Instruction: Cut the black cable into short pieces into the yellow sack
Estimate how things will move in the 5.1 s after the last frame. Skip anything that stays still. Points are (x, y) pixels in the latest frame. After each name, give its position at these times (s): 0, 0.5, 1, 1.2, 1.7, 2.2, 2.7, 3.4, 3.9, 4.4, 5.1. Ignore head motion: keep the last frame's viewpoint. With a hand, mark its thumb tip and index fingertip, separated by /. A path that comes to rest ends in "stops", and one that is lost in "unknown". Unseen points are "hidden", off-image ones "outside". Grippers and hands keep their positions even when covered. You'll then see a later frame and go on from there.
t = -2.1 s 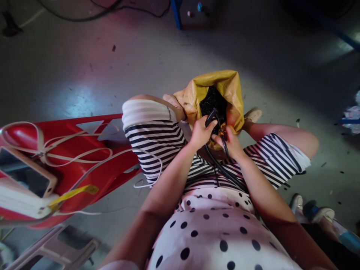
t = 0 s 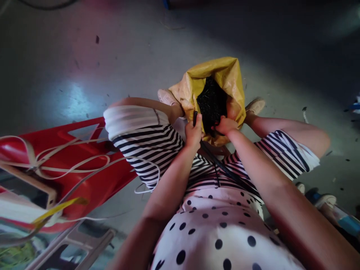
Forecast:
black-handled scissors: (216, 126) (217, 115) (220, 113) (217, 112) (224, 115) (222, 136) (223, 139) (225, 136) (224, 136) (224, 138) (222, 140)
left hand: (201, 109)/(199, 125) (200, 109)/(198, 125) (202, 109)/(200, 124) (201, 110)/(200, 125) (204, 110)/(200, 121) (216, 112)/(203, 120) (215, 116)/(203, 121) (215, 117)/(204, 120) (215, 118)/(205, 121) (217, 119)/(209, 122) (217, 122)/(207, 123)
right hand: (212, 128)/(221, 121) (213, 121)/(218, 114) (216, 121)/(221, 111) (215, 120)/(217, 112) (207, 112)/(217, 115) (211, 135)/(221, 136) (210, 137)/(221, 134) (210, 136)/(221, 133) (211, 135)/(222, 134) (211, 135)/(221, 135) (210, 134)/(221, 137)

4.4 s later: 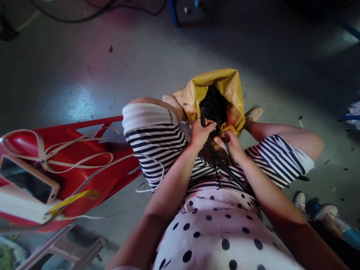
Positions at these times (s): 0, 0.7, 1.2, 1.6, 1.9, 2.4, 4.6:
black-handled scissors: (224, 141) (222, 143) (226, 140) (217, 139) (217, 140) (219, 141) (224, 117)
left hand: (218, 123)/(210, 125) (218, 126)/(208, 126) (226, 125)/(217, 131) (219, 124)/(214, 128) (218, 125)/(214, 128) (220, 126)/(216, 130) (218, 120)/(213, 131)
right hand: (212, 137)/(221, 138) (211, 137)/(221, 140) (215, 132)/(224, 133) (230, 111)/(236, 111) unknown

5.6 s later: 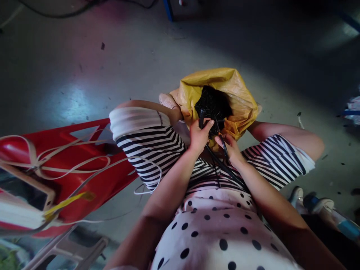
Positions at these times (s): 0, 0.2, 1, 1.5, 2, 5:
black-handled scissors: (223, 142) (223, 140) (221, 139) (223, 141) (222, 141) (228, 124)
left hand: (214, 119)/(212, 121) (213, 119)/(211, 120) (211, 120)/(209, 120) (210, 122)/(210, 122) (210, 123)/(211, 124) (211, 119)/(208, 128)
right hand: (214, 137)/(220, 142) (215, 135)/(221, 141) (213, 135)/(221, 142) (214, 135)/(224, 141) (213, 137)/(223, 141) (221, 112)/(225, 121)

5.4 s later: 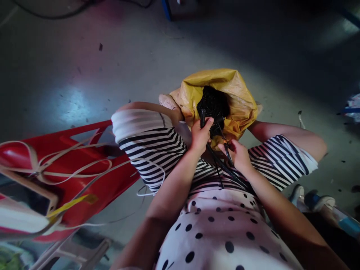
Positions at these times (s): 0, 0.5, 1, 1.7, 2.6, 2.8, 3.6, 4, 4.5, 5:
black-handled scissors: (227, 149) (227, 145) (228, 144) (228, 143) (224, 143) (224, 144) (223, 126) (223, 121) (227, 123) (222, 143)
left hand: (214, 114)/(212, 120) (212, 121)/(211, 121) (214, 124)/(213, 124) (212, 123)/(210, 122) (214, 124)/(212, 123) (214, 124)/(212, 123) (211, 120)/(207, 119) (212, 122)/(208, 123) (209, 119)/(208, 127) (213, 115)/(212, 122)

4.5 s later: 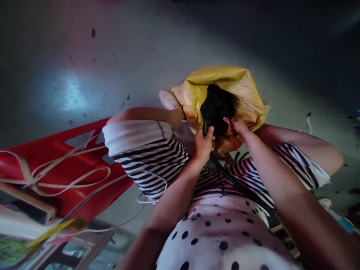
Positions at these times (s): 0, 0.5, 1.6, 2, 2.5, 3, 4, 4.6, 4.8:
black-handled scissors: (231, 126) (227, 151) (230, 149) (231, 150) (230, 153) (231, 151) (230, 149) (229, 151) (231, 148)
left hand: (213, 124)/(211, 131) (219, 121)/(217, 127) (218, 130)/(216, 126) (220, 127)/(215, 125) (217, 129)/(215, 125) (219, 130)/(218, 126) (218, 129)/(217, 127) (216, 130)/(215, 128) (216, 128)/(213, 127)
right hand: (221, 117)/(226, 125) (216, 146)/(225, 151) (219, 143)/(226, 146) (220, 145)/(228, 148) (218, 149)/(225, 150) (219, 145)/(227, 148) (218, 146)/(225, 147) (215, 147)/(223, 149) (218, 141)/(224, 147)

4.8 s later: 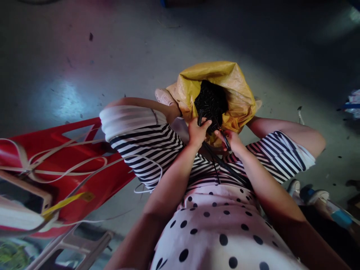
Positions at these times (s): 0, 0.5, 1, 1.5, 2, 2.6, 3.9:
black-handled scissors: (224, 138) (226, 136) (228, 133) (213, 125) (216, 123) (226, 138) (223, 140)
left hand: (210, 120)/(207, 120) (207, 119)/(205, 121) (207, 117)/(199, 124) (202, 116)/(196, 125) (205, 114)/(198, 124) (213, 112)/(210, 118) (210, 121)/(206, 117)

